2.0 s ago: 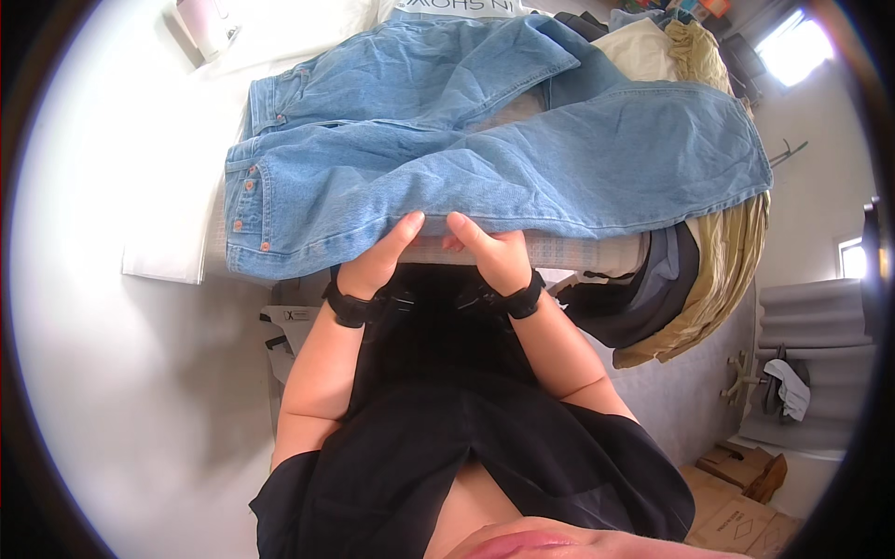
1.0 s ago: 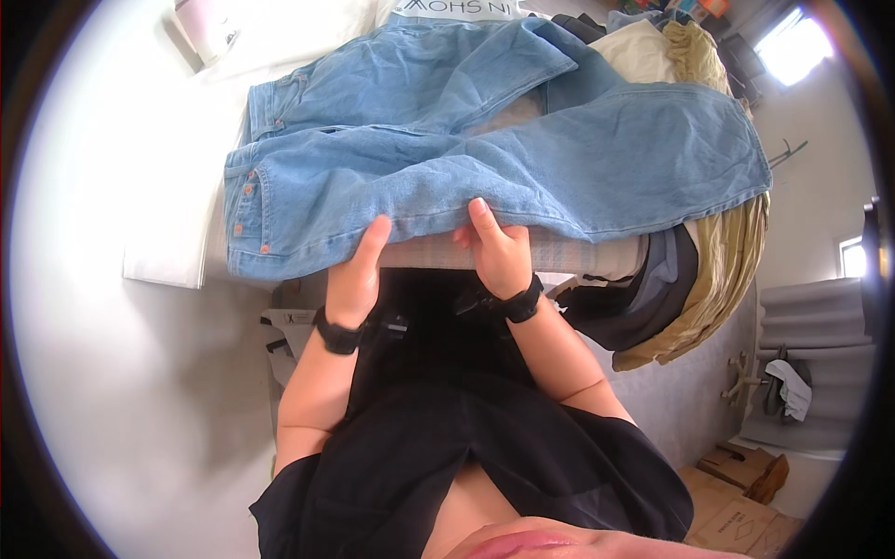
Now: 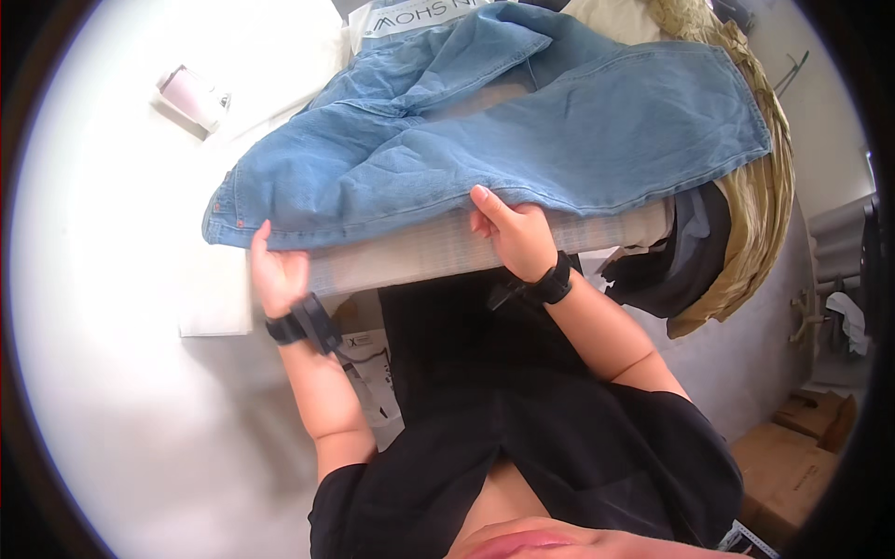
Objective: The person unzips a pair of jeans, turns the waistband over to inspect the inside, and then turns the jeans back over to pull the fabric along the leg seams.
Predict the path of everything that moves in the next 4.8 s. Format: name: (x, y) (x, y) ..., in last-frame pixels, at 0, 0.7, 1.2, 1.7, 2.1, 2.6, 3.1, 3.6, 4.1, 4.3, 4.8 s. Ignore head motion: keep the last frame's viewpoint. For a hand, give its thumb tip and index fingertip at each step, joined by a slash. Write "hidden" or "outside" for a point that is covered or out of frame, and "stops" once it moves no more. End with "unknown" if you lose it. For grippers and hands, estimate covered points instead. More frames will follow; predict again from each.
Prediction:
left hand: (272, 218)/(279, 200) (401, 201)/(419, 191) (406, 213)/(432, 213) (417, 214)/(428, 205) (423, 215)/(424, 200) (423, 218)/(424, 203) (429, 216)/(431, 205) (433, 216)/(429, 197) (411, 206)/(411, 194) (428, 214)/(427, 200) (429, 213)/(428, 198)
right hand: (480, 188)/(478, 207) (485, 192)/(481, 200) (459, 214)/(459, 220) (461, 211)/(462, 212) (477, 201)/(483, 211) (472, 209)/(477, 219) (467, 218)/(468, 201) (461, 226)/(468, 210) (473, 204)/(476, 218) (472, 206)/(476, 220) (467, 209)/(474, 224)

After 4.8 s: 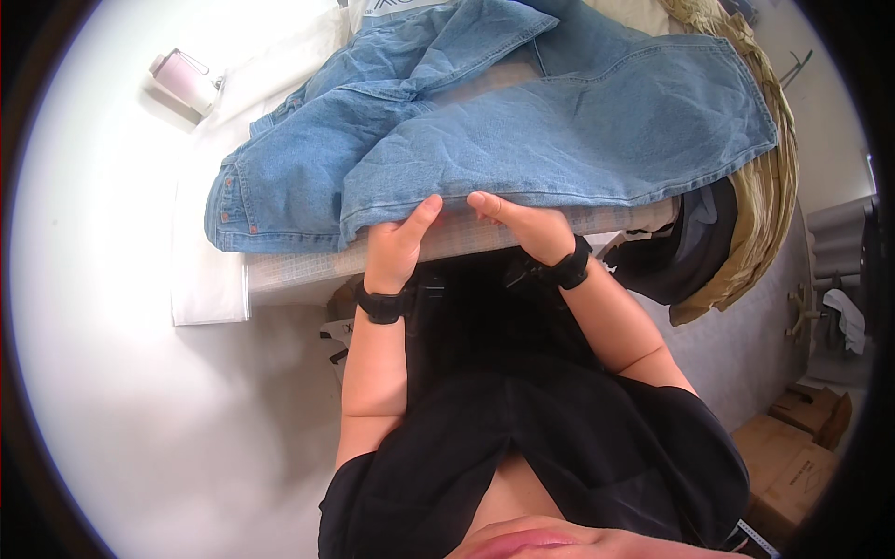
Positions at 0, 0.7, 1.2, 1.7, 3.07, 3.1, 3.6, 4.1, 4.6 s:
light blue jeans: (461, 129) (464, 117) (464, 123) (464, 125) (464, 117) (464, 117) (463, 119) (462, 117) (444, 113)
left hand: (437, 195)/(435, 180) (396, 183)/(399, 175) (424, 191)/(424, 176) (431, 193)/(428, 175) (431, 181)/(429, 168) (435, 179)/(433, 167) (427, 178)/(426, 165) (407, 171)/(424, 162) (320, 186)/(343, 161)
right hand: (477, 191)/(482, 206) (504, 167)/(502, 180) (485, 178)/(484, 187) (480, 187)/(481, 198) (491, 175)/(488, 184) (491, 175)/(488, 183) (487, 182)/(488, 194) (495, 175)/(491, 182) (445, 181)/(435, 187)

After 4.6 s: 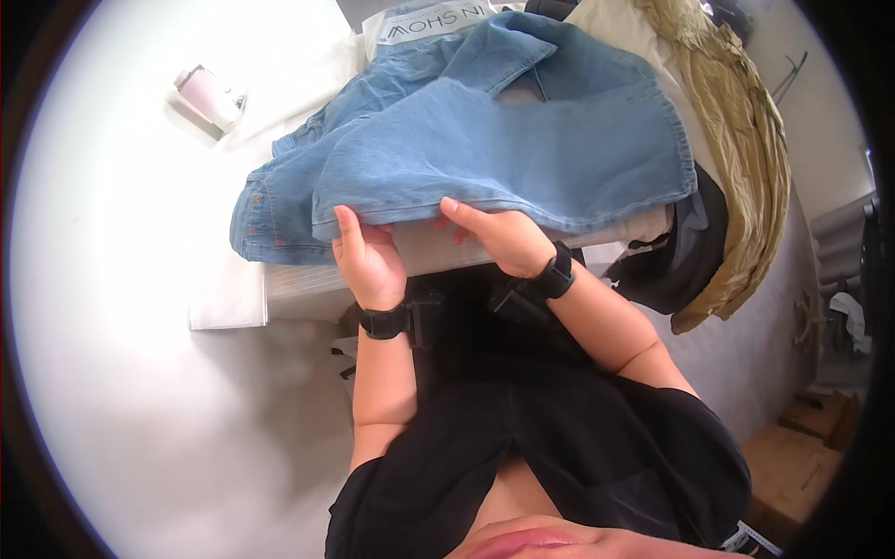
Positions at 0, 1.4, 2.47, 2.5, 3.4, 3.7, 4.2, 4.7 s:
left hand: (339, 202)/(360, 180) (431, 204)/(439, 196) (447, 207)/(454, 205) (446, 207)/(454, 205) (459, 209)/(459, 202) (447, 209)/(443, 197) (434, 202)/(439, 200) (440, 205)/(448, 203)
right hand: (452, 198)/(443, 204) (503, 195)/(491, 198) (498, 200)/(491, 205) (498, 200)/(491, 205) (493, 207)/(489, 206) (519, 186)/(499, 193) (516, 190)/(506, 182) (526, 189)/(509, 179)

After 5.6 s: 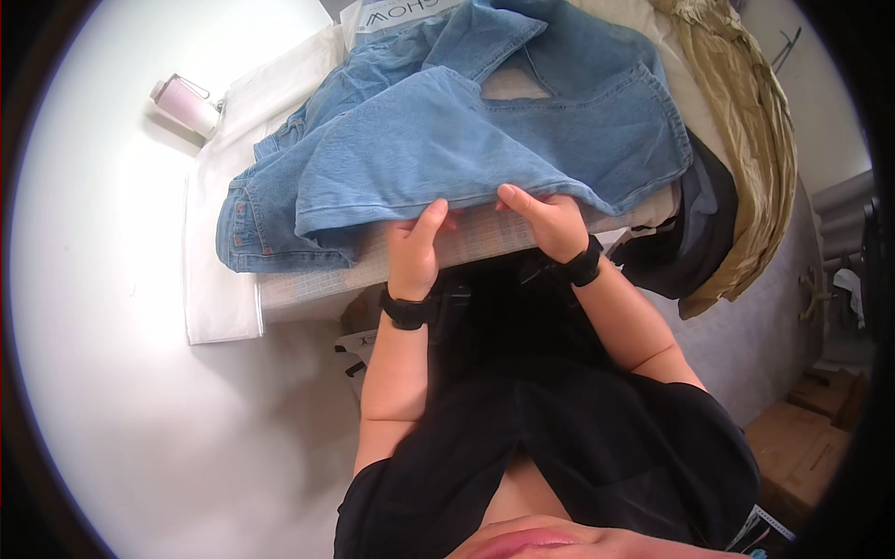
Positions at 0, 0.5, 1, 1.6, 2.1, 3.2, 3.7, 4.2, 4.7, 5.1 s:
left hand: (443, 200)/(452, 195) (367, 189)/(390, 191) (418, 193)/(438, 208) (424, 195)/(439, 204) (434, 193)/(444, 193) (445, 198)/(448, 189) (458, 200)/(458, 195) (441, 195)/(445, 188) (460, 199)/(458, 195) (433, 191)/(442, 193)
right hand: (509, 184)/(503, 185) (559, 146)/(542, 134) (522, 166)/(514, 166) (529, 165)/(524, 158) (508, 180)/(502, 181) (494, 197)/(485, 191) (491, 201)/(485, 200) (507, 177)/(496, 188) (494, 190)/(491, 201) (498, 190)/(491, 193)

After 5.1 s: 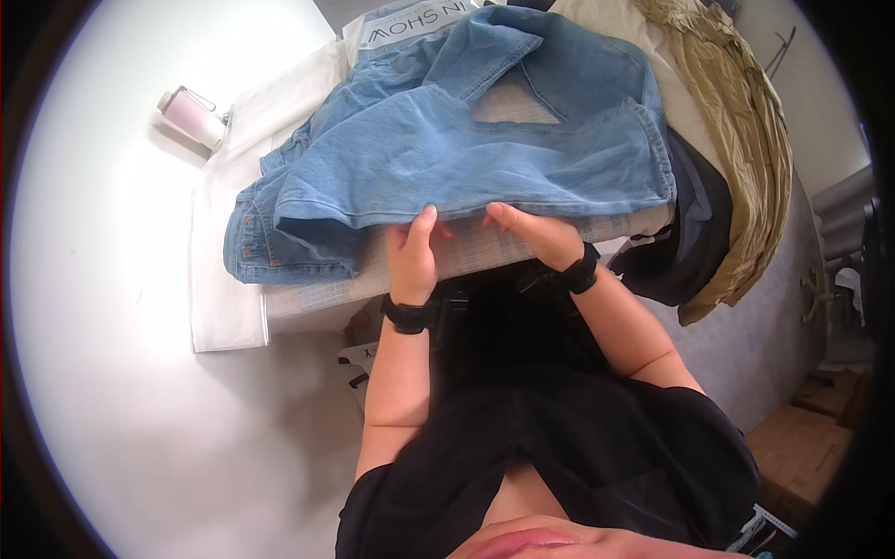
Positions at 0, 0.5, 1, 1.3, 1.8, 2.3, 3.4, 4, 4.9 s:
left hand: (433, 203)/(443, 206) (460, 210)/(461, 204) (459, 213)/(461, 209) (460, 212)/(460, 206) (466, 210)/(467, 207) (464, 209)/(466, 215) (461, 203)/(469, 210) (433, 191)/(449, 189) (405, 188)/(435, 184)
right hand: (496, 202)/(490, 205) (495, 201)/(493, 204) (515, 192)/(500, 191) (512, 195)/(498, 196) (496, 202)/(494, 205) unknown

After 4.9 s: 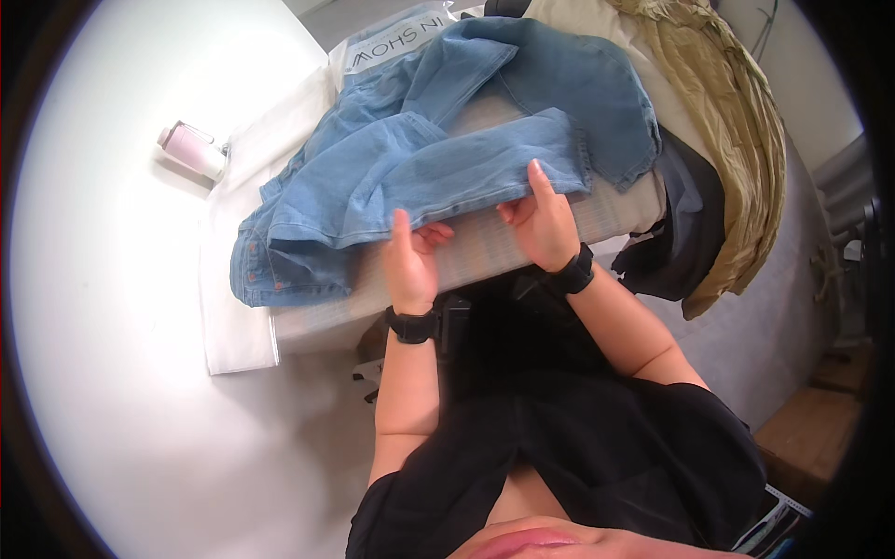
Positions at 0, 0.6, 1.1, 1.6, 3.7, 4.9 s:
left hand: (394, 209)/(423, 202) (410, 217)/(427, 220) (427, 211)/(443, 216) (439, 220)/(448, 228) (450, 213)/(457, 221) (463, 212)/(474, 223)
right hand: (545, 157)/(512, 166) (479, 212)/(478, 217) (484, 206)/(483, 220) (489, 200)/(498, 230) (500, 190)/(504, 221) (502, 211)/(506, 215)

